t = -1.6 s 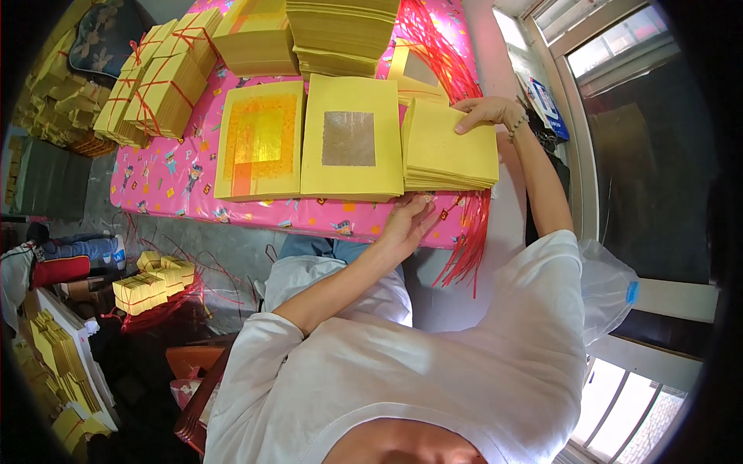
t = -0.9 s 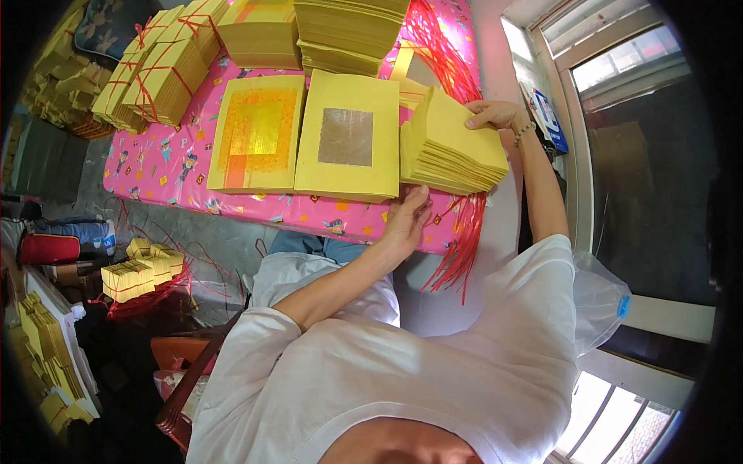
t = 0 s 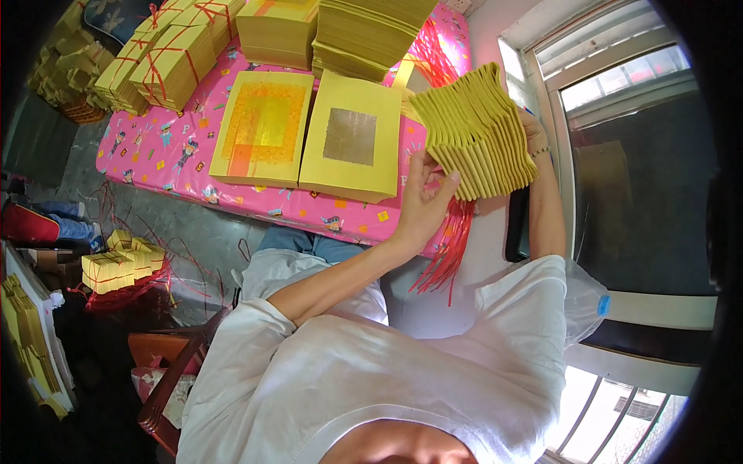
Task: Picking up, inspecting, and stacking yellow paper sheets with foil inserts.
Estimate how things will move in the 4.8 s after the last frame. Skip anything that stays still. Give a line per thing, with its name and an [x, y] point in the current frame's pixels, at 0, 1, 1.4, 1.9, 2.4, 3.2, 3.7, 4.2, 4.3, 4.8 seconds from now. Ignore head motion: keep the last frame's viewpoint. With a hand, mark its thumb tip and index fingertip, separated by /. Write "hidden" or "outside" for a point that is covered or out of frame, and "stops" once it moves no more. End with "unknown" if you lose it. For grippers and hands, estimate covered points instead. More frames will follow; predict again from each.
stack of folded yellow paper: [474, 133] [460, 136] [457, 134] [450, 129] [385, 100] [378, 108] [378, 104] stops
left hand: [458, 176]/[441, 146] [427, 164]/[420, 155] [426, 163]/[416, 152] [426, 157]/[406, 137] [319, 81]/[342, 94] [351, 81]/[350, 95] [311, 83]/[314, 95] [240, 161]/[237, 137] [236, 175]/[233, 148] [235, 174]/[234, 164]

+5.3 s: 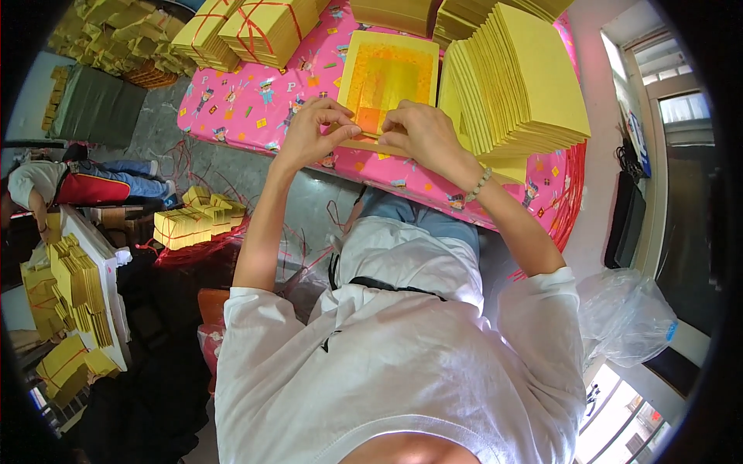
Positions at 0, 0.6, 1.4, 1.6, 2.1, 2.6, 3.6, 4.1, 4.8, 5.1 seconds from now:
sheaf of yellow sheets with gold foil: [389, 84] [390, 78] [342, 72] [340, 73] [373, 94] [391, 89] [388, 90] [397, 93] [405, 123] [411, 141]
left hand: [357, 132]/[351, 128] [367, 129]/[379, 97] [284, 95]/[277, 75] [288, 101]/[285, 85] [348, 97]/[346, 72] [370, 94]/[357, 63] [378, 81]/[376, 60] [386, 87]/[381, 61] [379, 119]/[367, 71] [381, 137]/[367, 81]
right hand: [387, 138]/[394, 131] [375, 126]/[383, 121] [407, 56]/[413, 42] [407, 57]/[409, 52] [389, 60]/[350, 64] [438, 63]/[396, 54] [397, 82]/[392, 75] [403, 95]/[405, 76] [441, 102]/[424, 93] [461, 100]/[444, 97]

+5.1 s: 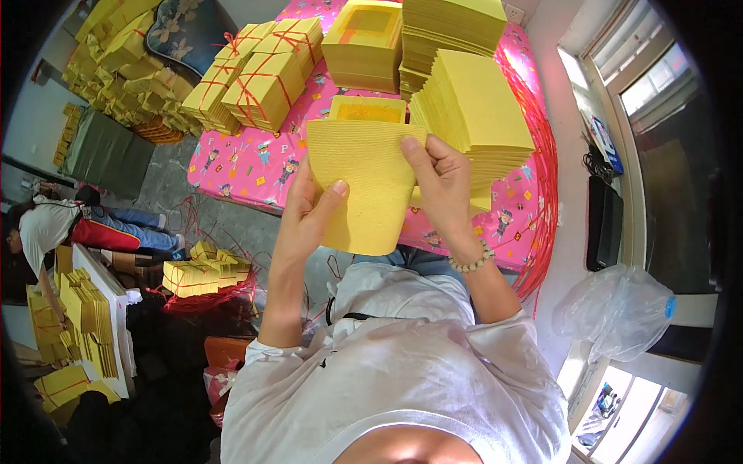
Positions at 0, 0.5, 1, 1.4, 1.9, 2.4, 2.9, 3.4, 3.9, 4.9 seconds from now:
stack of folded yellow paper: [476, 113] [476, 113] [476, 113] [476, 113] [476, 113] [476, 113] [476, 113] [476, 113] [465, 132] [461, 133]
sheaf of yellow sheets with gold foil: [365, 183] [369, 176] [376, 154] [373, 141] [442, 135] [484, 87] [468, 106] [472, 102] [470, 98] [460, 98]
left hand: [347, 184]/[335, 141] [354, 174]/[341, 131] [361, 151]/[346, 111] [355, 139]/[342, 107] [420, 125]/[405, 85] [479, 75]/[466, 72] [461, 95]/[443, 85] [452, 96]/[429, 87] [403, 102]/[395, 94] unknown
right hand: [404, 145]/[394, 145] [400, 177]/[393, 179] [410, 186]/[405, 192] [413, 195]/[405, 200] [491, 111]/[478, 118] [503, 60]/[499, 72] [486, 83]/[498, 86] [487, 79]/[477, 87] unknown

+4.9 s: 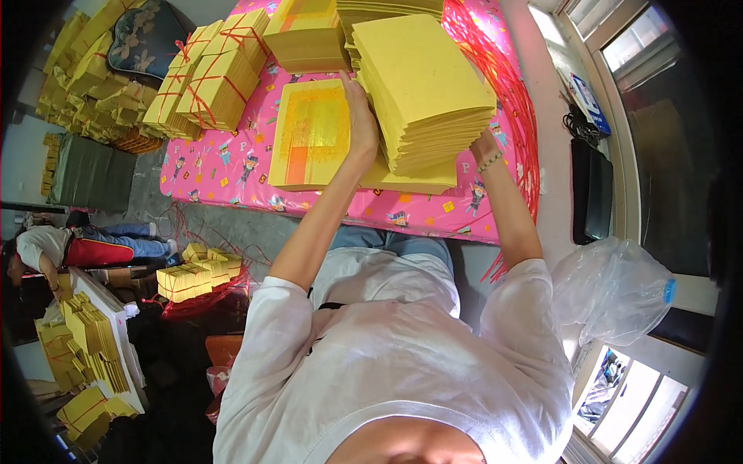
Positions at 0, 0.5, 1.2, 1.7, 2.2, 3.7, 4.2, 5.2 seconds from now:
stack of folded yellow paper: [421, 104] [421, 104] [425, 103] [427, 101] [433, 93] [295, 126] stops
sheaf of yellow sheets with gold foil: [416, 67] [412, 67] [420, 66] [425, 62] [433, 50] [281, 94] stops
sheaf of yellow sheets with silver foil: [401, 180] [401, 180] [401, 180] [401, 180] [401, 180] [401, 180] [401, 180] [406, 130]

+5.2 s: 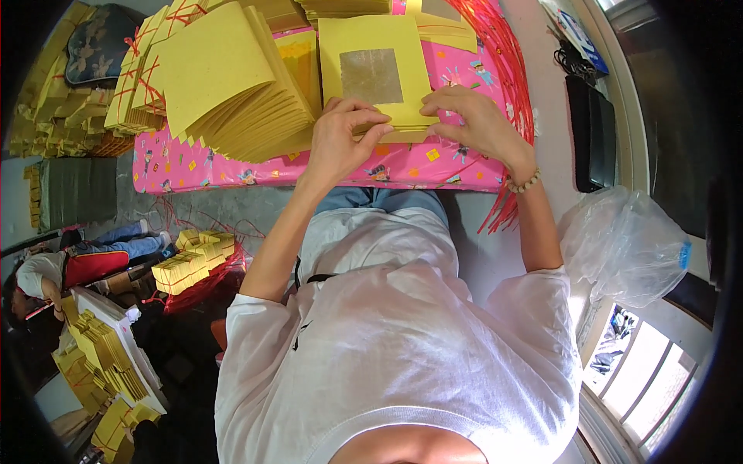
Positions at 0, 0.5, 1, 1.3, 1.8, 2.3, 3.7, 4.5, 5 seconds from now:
right hand: [437, 132]/[434, 112] [441, 126]/[437, 110] [438, 118]/[435, 109] [436, 114]/[433, 109] [443, 123]/[443, 114] [427, 128]/[418, 127] [426, 117]/[420, 130] [427, 114]/[420, 125] [439, 138]/[433, 105]

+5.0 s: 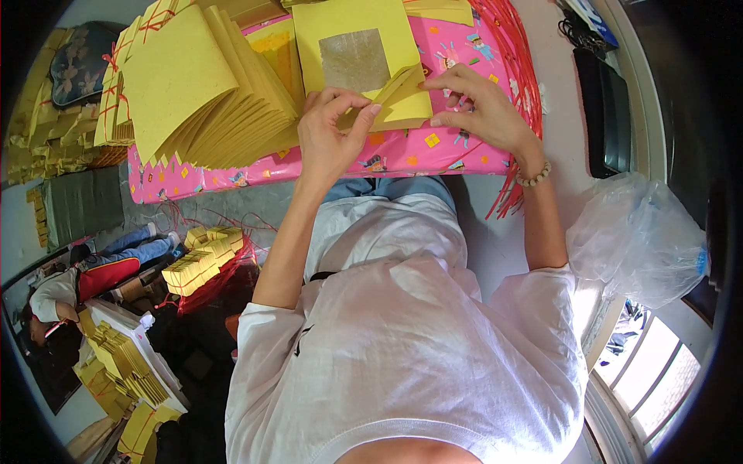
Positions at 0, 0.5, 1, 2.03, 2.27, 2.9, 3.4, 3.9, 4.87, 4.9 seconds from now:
sheaf of yellow sheets with silver foil: [354, 61] [354, 61] [354, 57] [352, 56] [353, 56] [352, 52] [369, 30] [402, 6] [451, 54] [448, 53]
left hand: [373, 109]/[364, 106] [372, 108]/[363, 106] [371, 107]/[373, 92] [385, 114]/[380, 97] [385, 115]/[380, 97] [371, 99]/[371, 74] [361, 78]/[354, 37] [352, 43]/[341, 28] [380, 96]/[373, 79] [385, 102]/[379, 85]
right hand: [437, 122]/[428, 86] [439, 119]/[431, 98] [434, 98]/[432, 94] [426, 94]/[422, 84] [427, 95]/[419, 77] [419, 79]/[419, 54] [432, 33]/[422, 16] [462, 8]/outside [458, 59]/[426, 39] [457, 59]/[427, 38]

